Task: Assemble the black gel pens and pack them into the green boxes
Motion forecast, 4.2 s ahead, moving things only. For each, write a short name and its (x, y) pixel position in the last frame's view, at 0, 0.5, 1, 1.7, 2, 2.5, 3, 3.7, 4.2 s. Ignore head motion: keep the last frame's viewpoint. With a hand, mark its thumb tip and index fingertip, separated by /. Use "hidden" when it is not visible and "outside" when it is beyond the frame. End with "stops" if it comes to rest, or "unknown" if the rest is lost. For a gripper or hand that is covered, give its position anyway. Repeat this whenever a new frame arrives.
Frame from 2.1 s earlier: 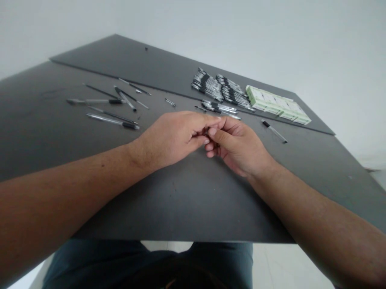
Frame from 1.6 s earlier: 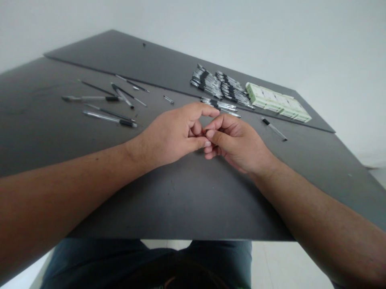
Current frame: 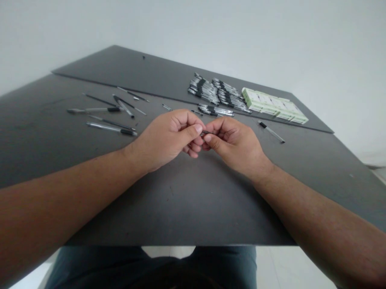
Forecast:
clear pen cap with black clip: (205, 133) (208, 135) (204, 138) (213, 133) (214, 135) stops
black ink refill: (100, 100) (100, 100) (100, 100) (100, 100) (100, 100) (100, 100) (106, 100) (97, 73) (37, 16)
left hand: (207, 130)/(201, 132) (207, 135)/(204, 136) (205, 138)/(202, 140) (166, 105)/(166, 101) (125, 84)/(130, 83) (100, 99)/(99, 95) (113, 107)/(112, 108) (106, 79)/(110, 80) (65, 49)/(78, 46)
right hand: (200, 135)/(202, 135) (198, 138)/(203, 137) (198, 141)/(203, 141) (218, 134)/(215, 132) (220, 133)/(217, 130) (221, 131)/(219, 129) (220, 131)/(218, 129) (222, 129)/(219, 127) (222, 127)/(218, 126)

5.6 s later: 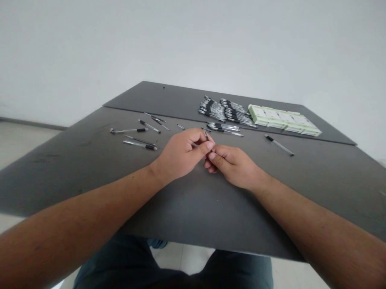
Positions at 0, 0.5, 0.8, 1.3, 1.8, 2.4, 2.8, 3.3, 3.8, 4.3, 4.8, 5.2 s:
black ink refill: (207, 138) (204, 150) (200, 142) (183, 124) (185, 126) hidden hidden hidden hidden hidden hidden hidden
clear pen barrel with black grip: (280, 145) (273, 138) (259, 129) (221, 152) (221, 152) (217, 153) (217, 152) (218, 151) (218, 152) (218, 152) stops
small silver pen tip cone: (190, 152) (190, 152) (190, 152) (190, 152) (190, 152) hidden hidden hidden (200, 140) (202, 144) (204, 147) (205, 150)
left hand: (213, 142)/(209, 150) (202, 143)/(198, 148) (200, 135)/(197, 137) (185, 112)/(182, 118) (191, 112)/(183, 120) (206, 151)/(209, 145) (191, 145)/(194, 144) (190, 153)/(192, 153) (201, 140)/(200, 140) (201, 144)/(202, 144) (203, 147)/(202, 146) (202, 151)/(203, 149)
right hand: (207, 154)/(209, 167) (275, 140)/(271, 137) (261, 133)/(256, 128) (222, 154)/(216, 155) (221, 154)/(215, 154) (218, 156)/(211, 155) (219, 155)/(213, 156) (220, 153)/(214, 153) (221, 154)/(215, 155) (220, 155)/(214, 153) stops

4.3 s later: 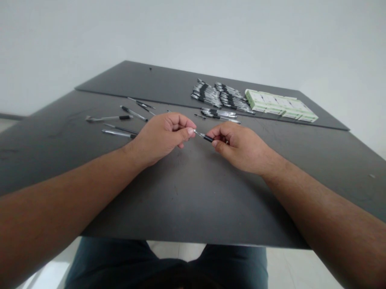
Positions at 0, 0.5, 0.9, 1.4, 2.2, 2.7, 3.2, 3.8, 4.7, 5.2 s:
small silver pen tip cone: (195, 131) (197, 135) (198, 139) (199, 140) (198, 141) (199, 140) (198, 140) (198, 141) (197, 140) (189, 131)
left hand: (194, 132)/(195, 131) (196, 135)/(195, 134) (195, 139)/(196, 138) (196, 140)/(196, 140) (195, 141)/(197, 140) (196, 143)/(197, 140) (195, 141)/(194, 141) (195, 143)/(195, 141) (194, 142)/(194, 141) (187, 134)/(186, 133)
right hand: (215, 144)/(209, 142) (215, 144)/(207, 143) (215, 145)/(205, 142) (210, 149)/(208, 145) (209, 145)/(207, 149) (208, 145)/(206, 145) (209, 147)/(207, 146) (208, 145)/(205, 146) (208, 145)/(205, 146) (215, 141)/(211, 141)

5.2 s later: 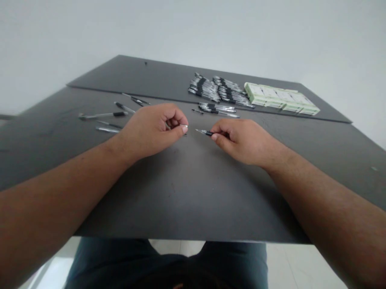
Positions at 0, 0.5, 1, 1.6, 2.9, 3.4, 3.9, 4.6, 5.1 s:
clear pen barrel with black grip: (212, 134) (214, 134) (208, 140) (205, 143) (216, 134) (215, 134) (214, 135) (222, 121) (220, 125)
small silver pen tip cone: (186, 126) hidden hidden hidden (175, 142) (175, 142) (175, 142) (175, 142) hidden
small silver pen tip cone: hidden hidden hidden hidden hidden hidden hidden (160, 91) (192, 117)
left hand: (184, 129)/(183, 129) (171, 143)/(173, 145) (187, 141)/(190, 135) (191, 143)/(192, 143) (134, 96)/(139, 97) (138, 102)/(141, 104) (139, 104)/(140, 108) (155, 96)/(157, 96) (196, 118)/(190, 115)
right hand: (214, 135)/(210, 136) (218, 137)/(215, 139) (211, 142)/(207, 142) (208, 145)/(204, 147) (215, 134)/(211, 136) (215, 135)/(210, 136) (214, 136)/(209, 139) (222, 123)/(222, 129) (218, 127)/(217, 131)

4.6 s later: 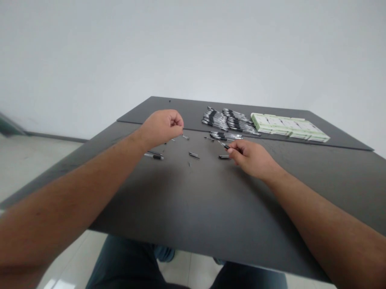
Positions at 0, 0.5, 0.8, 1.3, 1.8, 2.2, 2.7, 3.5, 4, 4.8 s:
clear pen barrel with black grip: (230, 149) (228, 152) (227, 155) (226, 157) (226, 156) (224, 158) (221, 162) (220, 160) stops
small silver pen tip cone: (182, 127) (205, 145) (203, 147) (206, 146) (208, 148) (208, 150) (211, 159) (210, 158) stops
left hand: (179, 131)/(179, 130) (207, 146)/(203, 144) (206, 149)/(205, 147) (206, 146)/(205, 147) (207, 148)/(206, 148) (207, 150)/(206, 150) (209, 158)/(210, 158) stops
right hand: (229, 150)/(230, 155) (226, 153)/(225, 156) (225, 156)/(224, 159) (224, 157)/(223, 160) (225, 157)/(222, 158) (223, 159)/(220, 159) (220, 162)/(217, 163) (220, 163)/(219, 162) (220, 160)/(216, 163) (221, 162)/(220, 162)

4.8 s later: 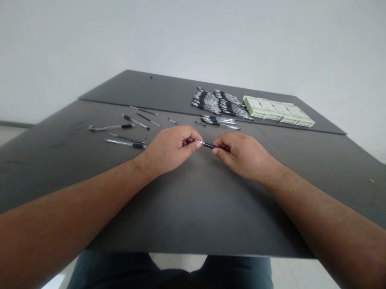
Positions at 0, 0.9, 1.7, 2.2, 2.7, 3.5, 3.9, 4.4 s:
clear pen barrel with black grip: (212, 146) (215, 146) (217, 147) (210, 166) (200, 179) (206, 176) stops
small silver pen tip cone: (201, 143) (198, 139) hidden hidden (167, 145) stops
left hand: (200, 143)/(199, 145) (196, 139)/(196, 140) (157, 146)/(157, 149) (163, 146)/(165, 146) (130, 116)/(131, 114) (96, 130)/(103, 124) (106, 131)/(116, 131) (72, 106)/(82, 104)
right hand: (214, 150)/(213, 150) (215, 147)/(213, 149) (218, 149)/(217, 150) (212, 168)/(212, 170) (203, 182)/(203, 183) (206, 177)/(206, 182) stops

